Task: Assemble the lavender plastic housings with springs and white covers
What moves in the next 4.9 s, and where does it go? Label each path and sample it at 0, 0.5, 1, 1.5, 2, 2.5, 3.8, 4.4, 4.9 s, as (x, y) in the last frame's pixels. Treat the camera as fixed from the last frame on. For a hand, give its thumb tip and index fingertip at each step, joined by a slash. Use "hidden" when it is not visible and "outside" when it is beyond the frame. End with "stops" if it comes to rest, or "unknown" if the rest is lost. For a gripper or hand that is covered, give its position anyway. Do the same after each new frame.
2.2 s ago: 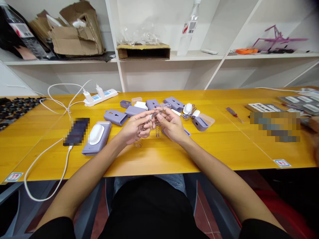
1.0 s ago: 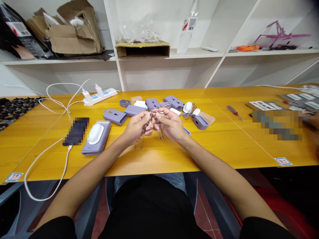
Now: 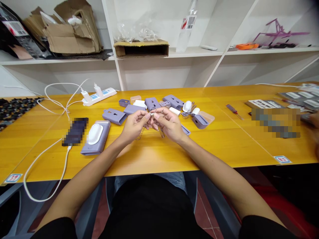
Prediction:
metal coil spring: (141, 131) (142, 125) (141, 128) (140, 135) (144, 137) (141, 137) (141, 131) (134, 119) (129, 110)
metal coil spring: (161, 130) (161, 130) (161, 129) (152, 132) (155, 132) (154, 132) (162, 128) (161, 121) (164, 133)
left hand: (154, 114)/(151, 119) (156, 117)/(150, 118) (155, 114)/(149, 120) (152, 112)/(149, 117) (153, 112)/(149, 117) (154, 112)/(148, 118) (154, 113)/(154, 118) (152, 117)/(156, 115) (140, 105)/(135, 107)
right hand: (154, 115)/(152, 114) (155, 115)/(152, 114) (154, 115)/(154, 113) (152, 117)/(156, 116) (154, 114)/(157, 115) (154, 115)/(157, 116) (153, 119)/(154, 110) (156, 115)/(156, 107) (152, 118)/(153, 113)

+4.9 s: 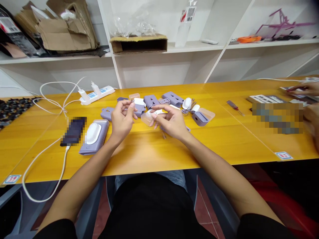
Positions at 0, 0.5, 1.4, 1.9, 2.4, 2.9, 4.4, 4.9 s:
metal coil spring: (127, 108) (124, 107) hidden hidden hidden hidden (134, 114) (136, 107)
metal coil spring: (162, 131) (143, 127) (150, 127) stops
small lavender slotted plate: hidden hidden (168, 129) (168, 129) (168, 129) (168, 129) (156, 137) (155, 130)
white oval cover: (162, 114) (162, 114) (162, 114) (162, 114) (167, 115) (175, 115) (179, 118) (179, 118)
left hand: (137, 103)/(132, 105) (134, 102)/(129, 103) (141, 113)/(141, 109) (141, 112)/(140, 109) (141, 112)/(140, 108) (141, 112)/(140, 109) (129, 98)/(128, 104) (152, 115)/(149, 113)
right hand: (151, 116)/(151, 110) (145, 127)/(142, 123) (187, 113)/(183, 109) (185, 112)/(180, 110) (166, 116)/(165, 108) (169, 119)/(167, 118) (149, 132)/(146, 123) (150, 119)/(151, 123)

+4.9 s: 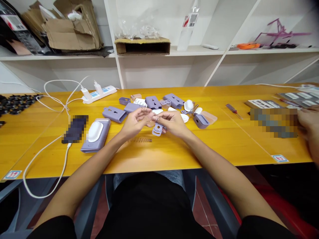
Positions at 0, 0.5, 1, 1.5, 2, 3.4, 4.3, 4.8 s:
metal coil spring: (140, 106) (127, 95) (126, 96) (114, 133) stops
metal coil spring: (140, 140) (140, 140) (149, 146) (148, 100) (148, 104) (156, 118) (158, 118) (160, 117)
small lavender slotted plate: (158, 129) (161, 131) (165, 156) (153, 120) (146, 120) (147, 117) (150, 114) (152, 114)
left hand: (155, 115)/(152, 113) (150, 110)/(144, 110) (146, 107)/(140, 109) (155, 119)/(154, 116) (154, 123)/(153, 121) (154, 123)/(151, 119) (149, 117)/(146, 114) (154, 123)/(151, 107)
right hand: (152, 118)/(153, 122) (155, 124)/(155, 127) (153, 153)/(141, 142) (152, 120)/(159, 116) (153, 121)/(153, 117) stops

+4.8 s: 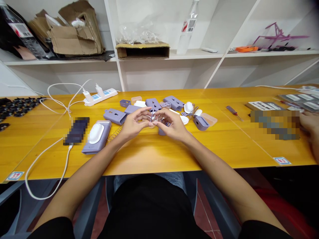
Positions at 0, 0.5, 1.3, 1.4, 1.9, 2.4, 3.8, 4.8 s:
metal coil spring: (159, 119) (160, 120) (158, 121) (158, 121) (158, 121) (159, 122) (161, 121) (163, 127)
left hand: (154, 125)/(151, 109) (154, 126)/(153, 112) (152, 122)/(150, 111) (152, 122)/(150, 111) (153, 121)/(152, 111) (154, 122)/(153, 112) (155, 124)/(152, 113) (155, 126)/(155, 117)

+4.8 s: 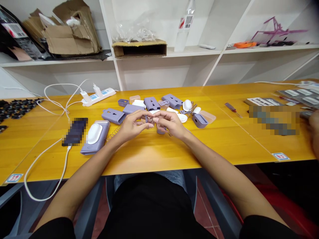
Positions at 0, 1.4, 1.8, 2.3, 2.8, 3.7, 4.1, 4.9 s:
metal coil spring: (161, 126) (163, 128) (158, 120) (157, 120) (167, 131) (165, 126) (161, 120) (160, 121)
left hand: (153, 125)/(153, 116) (152, 121)/(153, 118) (154, 126)/(155, 126) (153, 122)/(155, 123) (153, 121)/(154, 121) (148, 118)/(153, 112) (149, 122)/(153, 107) (153, 125)/(157, 110)
right hand: (153, 120)/(152, 119) (154, 124)/(152, 120) (154, 125)/(152, 120) (153, 120)/(150, 117) (154, 119)/(150, 115) (155, 117)/(152, 112) (153, 120)/(149, 115) (152, 122)/(154, 116)

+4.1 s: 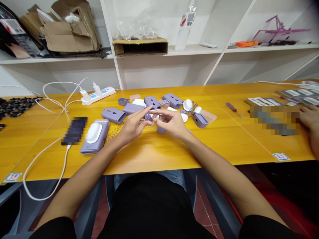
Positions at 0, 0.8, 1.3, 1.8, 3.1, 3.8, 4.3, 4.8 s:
left hand: (149, 122)/(154, 106) (154, 124)/(158, 109) (152, 124)/(158, 109) (153, 125)/(156, 108) (153, 123)/(157, 109) (153, 124)/(156, 111) (153, 123)/(156, 112) (154, 121)/(155, 114)
right hand: (153, 120)/(149, 114) (152, 121)/(155, 115) (152, 122)/(154, 116) (150, 124)/(152, 119) (152, 123)/(156, 121) (152, 123)/(156, 119) (152, 121)/(156, 118) (150, 120)/(155, 116)

